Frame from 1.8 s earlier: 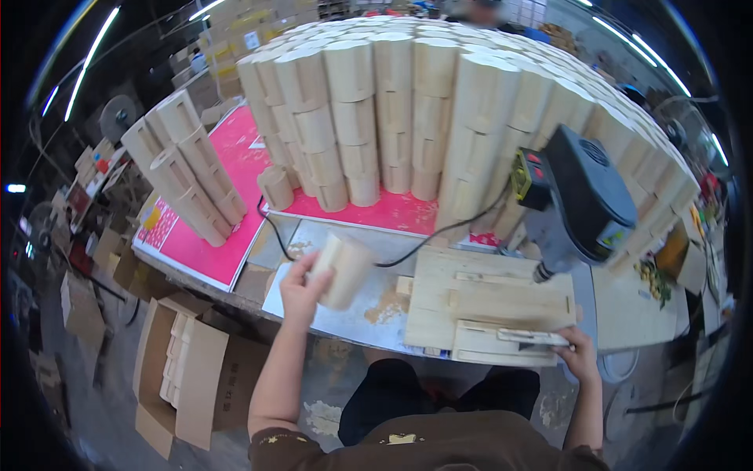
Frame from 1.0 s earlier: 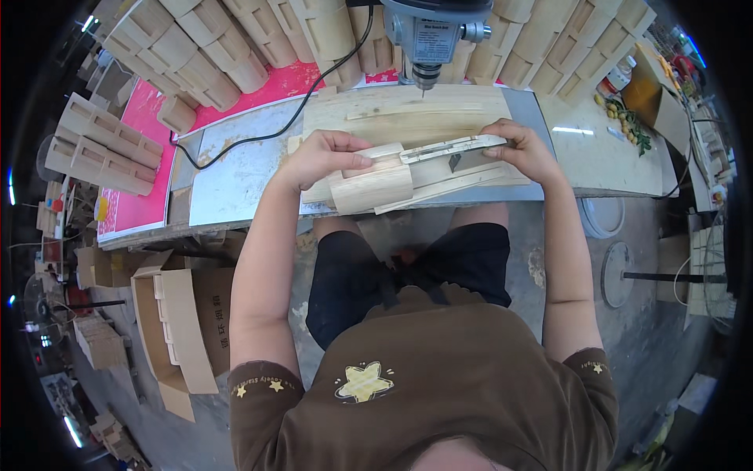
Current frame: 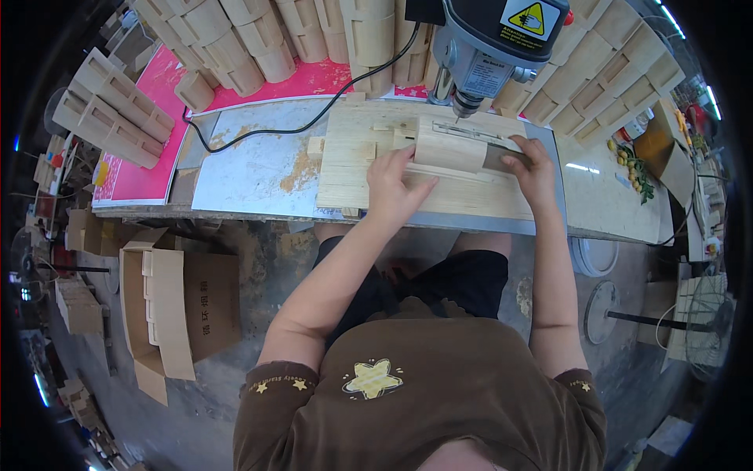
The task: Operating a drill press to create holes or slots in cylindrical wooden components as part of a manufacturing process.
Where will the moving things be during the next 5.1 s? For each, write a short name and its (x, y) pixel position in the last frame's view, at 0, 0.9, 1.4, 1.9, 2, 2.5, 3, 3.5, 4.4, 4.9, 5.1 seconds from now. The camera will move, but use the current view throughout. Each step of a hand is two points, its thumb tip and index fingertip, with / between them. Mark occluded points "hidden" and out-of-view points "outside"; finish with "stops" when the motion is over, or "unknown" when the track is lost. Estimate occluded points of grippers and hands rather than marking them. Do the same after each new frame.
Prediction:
slotted wooden cylinder: (451, 145) (428, 141) (426, 141) (425, 142) (432, 144) (449, 144) (461, 143) (459, 143) (349, 177) (444, 184) (457, 176)
wooden drilling jig with guide arm: (473, 155) (456, 150) (456, 149) (453, 151) (460, 151) (473, 149) (482, 150) (482, 152) (453, 185) (466, 193) (477, 187)
drill press feed lever with red knob: (566, 20) (562, 38) (543, 96) (550, 90) (553, 66) (546, 80) (529, 111) (558, 16) hidden hidden hidden
left hand: (430, 183)/(413, 147) (402, 173)/(396, 143) (403, 173)/(396, 141) (400, 173)/(395, 151) (406, 173)/(401, 152) (423, 174)/(417, 147) (431, 176)/(425, 141) (436, 178)/(426, 147) (327, 163)/(323, 175) (421, 176)/(407, 184) (428, 209)/(399, 165)
right hand: (504, 160)/(510, 138) outside/(557, 12) (542, 123)/(538, 115) (555, 97)/(550, 98) (568, 32)/(559, 45) (566, 76)/(558, 85) (522, 142)/(516, 132) (560, 1)/outside (491, 173)/(492, 156) (489, 185)/(492, 162) (515, 191)/(530, 158)

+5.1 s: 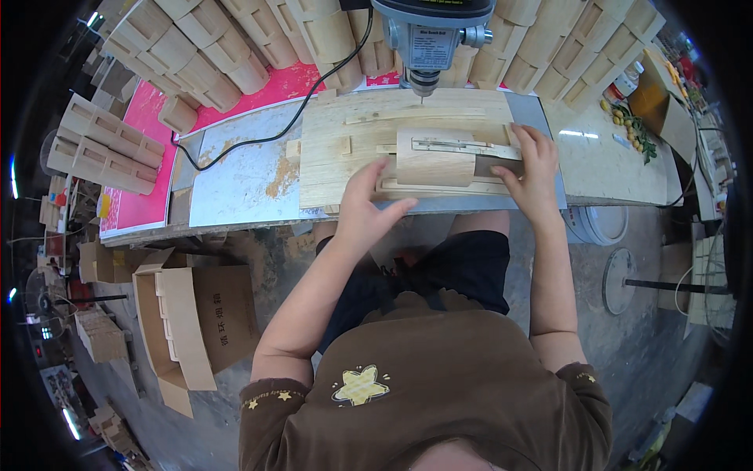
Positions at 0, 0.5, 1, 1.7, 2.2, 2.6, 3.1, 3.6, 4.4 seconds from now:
slotted wooden cylinder: (435, 158) (411, 127) (407, 126) (405, 128) (405, 127) (433, 126) (427, 126) (430, 125) (371, 158)
wooden drilling jig with guide arm: (458, 166) (437, 134) (435, 130) (433, 132) (436, 131) (461, 130) (455, 129) (457, 130) (449, 164)
drill press feed lever with red knob: hidden outside (519, 6) (517, 44) (494, 72) (495, 67) (495, 61) (502, 59) hidden
left hand: (408, 196)/(375, 156) (400, 172)/(372, 133) (387, 163)/(373, 136) (382, 164)/(372, 133) (385, 163)/(374, 134) (409, 160)/(399, 131) (404, 159)/(392, 143) (407, 158)/(395, 142) (349, 184)/(341, 165)
right hand: (500, 164)/(510, 128) (481, 141)/(484, 103) (527, 49)/(531, 17) (527, 27)/(527, 19) (489, 104)/(484, 86) outside (506, 82)/(495, 82) (515, 67)/(513, 58) (484, 155)/(482, 138)

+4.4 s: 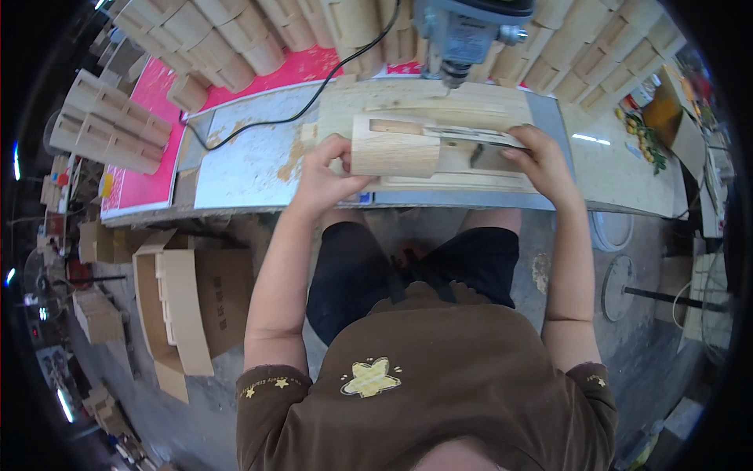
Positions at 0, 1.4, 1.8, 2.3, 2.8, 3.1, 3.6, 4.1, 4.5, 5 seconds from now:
slotted wooden cylinder: (394, 146) (444, 116) (427, 115) (423, 116) (430, 116) (429, 119) (453, 116) stops
wooden drilling jig with guide arm: (471, 159) (469, 126) (456, 123) (453, 123) (459, 123) (458, 125) (479, 125) (482, 124) (485, 125) (481, 119)
drill press feed lever with red knob: hidden hidden hidden (534, 36) (523, 65) (541, 49) (544, 31) (528, 75) (554, 5) outside
left hand: (369, 170)/(363, 150) (424, 160)/(407, 118) (403, 151)/(393, 125) (398, 154)/(392, 120) (405, 151)/(399, 117) (405, 152)/(397, 125) (427, 153)/(421, 115) (432, 151)/(427, 114) (433, 151)/(425, 115) (431, 141)/(418, 114)
right hand: (506, 153)/(505, 136) (501, 125)/(507, 85) (518, 64)/(532, 33) (549, 7)/(553, 6) (516, 101)/(526, 73) (560, 37)/(557, 38) outside/(554, 6) (512, 107)/(513, 100) outside (508, 121)/(512, 103)

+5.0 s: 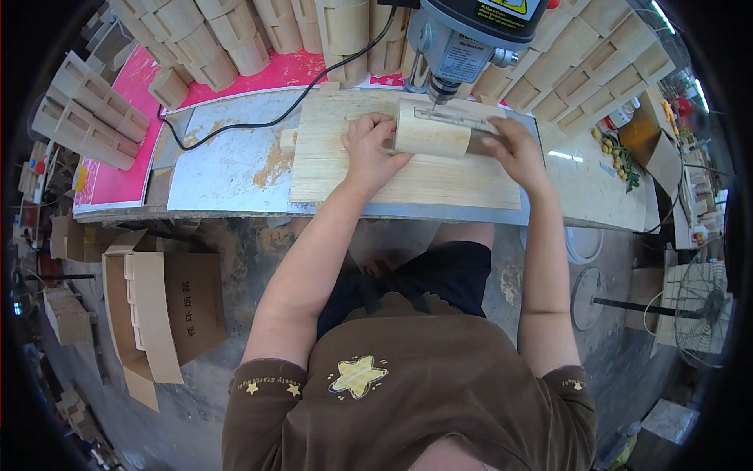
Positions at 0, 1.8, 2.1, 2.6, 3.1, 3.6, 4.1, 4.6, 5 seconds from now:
slotted wooden cylinder: (433, 130) (45, 112) (54, 108) (50, 114) stops
slotted wooden cylinder: (168, 88) (168, 88) (168, 88) (168, 88) (173, 94) (180, 104) (322, 164) (368, 176) (406, 171)
wooden drilling jig with guide arm: (459, 137) (460, 201) (460, 202) (459, 201) (455, 198) (447, 197) (439, 182) (451, 181) (443, 180)
left hand: (408, 156)/(397, 129) (52, 109)/(45, 126) (60, 102)/(50, 124) (65, 106)/(47, 133) (183, 90)/(151, 92) (174, 103)/(170, 100) (313, 194)/(323, 127) (366, 198)/(375, 142) (409, 189)/(411, 138)
right hand: (486, 139)/(492, 121) (510, 213)/(512, 199) (513, 219)/(514, 200) (515, 220)/(519, 204) (505, 217)/(515, 206) (497, 217)/(506, 206) (495, 193)/(496, 172) (484, 174)/(480, 156) (478, 174)/(477, 157)

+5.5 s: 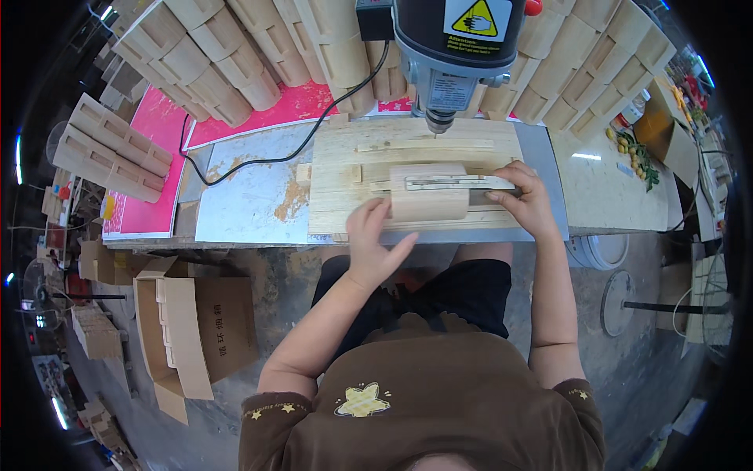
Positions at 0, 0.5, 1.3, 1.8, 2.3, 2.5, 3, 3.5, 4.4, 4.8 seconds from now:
slotted wooden cylinder: (429, 192) (423, 155) (414, 159) (412, 161) (410, 159) (437, 159) (437, 157) (438, 155) (436, 157) (329, 206)
wooden drilling jig with guide arm: (454, 198) (446, 162) (445, 164) (442, 167) (439, 163) (463, 162) (463, 163) (462, 160) (461, 164) (447, 207)
drill press feed lever with red knob: (532, 8) (532, 8) (529, 40) (512, 111) (514, 96) (522, 36) (513, 86) (502, 108) (531, 6) (531, 6)
left hand: (408, 233)/(387, 199) (405, 195)/(390, 161) (393, 193)/(386, 166) (393, 193)/(385, 174) (391, 192)/(383, 172) (408, 191)/(400, 169) (413, 191)/(407, 163) (416, 190)/(408, 160) (419, 185)/(408, 163) (315, 211)/(304, 211)
right hand: (490, 197)/(491, 176) (482, 165)/(490, 138) outside/(525, 8) (512, 140)/(510, 133) (521, 107)/(522, 113) outside/(523, 14) (537, 86)/(531, 95) (495, 146)/(493, 137) (484, 163)/(483, 143) (494, 201)/(496, 182)

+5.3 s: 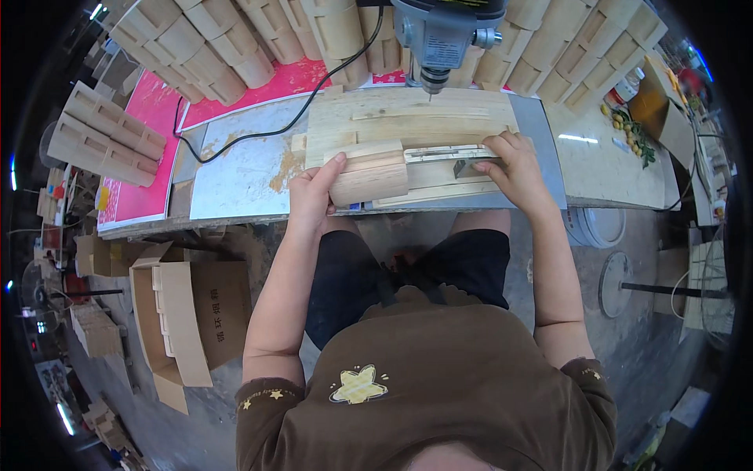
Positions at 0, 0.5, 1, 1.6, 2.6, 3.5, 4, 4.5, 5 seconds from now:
slotted wooden cylinder: (368, 173) (384, 168) (434, 161) (415, 124) (411, 127) (442, 124) stops
wooden drilling jig with guide arm: (440, 174) (444, 173) (457, 167) (443, 128) (440, 131) (468, 129) stops
drill press feed lever with red knob: outside outside outside outside (501, 63) (523, 5) (502, 71) (512, 29) hidden
left hand: (340, 152)/(341, 176) (356, 148)/(357, 168) (412, 197)/(396, 157) (390, 161)/(380, 126) (388, 159)/(380, 135) (418, 156)/(409, 128) (414, 158)/(405, 126) (411, 160)/(402, 127) (419, 150)/(407, 131)
right hand: (480, 165)/(485, 145) (483, 167)/(488, 147) (488, 164)/(493, 141) (496, 88)/(502, 65) (501, 102)/(499, 82) outside (499, 107)/(496, 99) outside/(526, 2) (492, 100)/(490, 83)

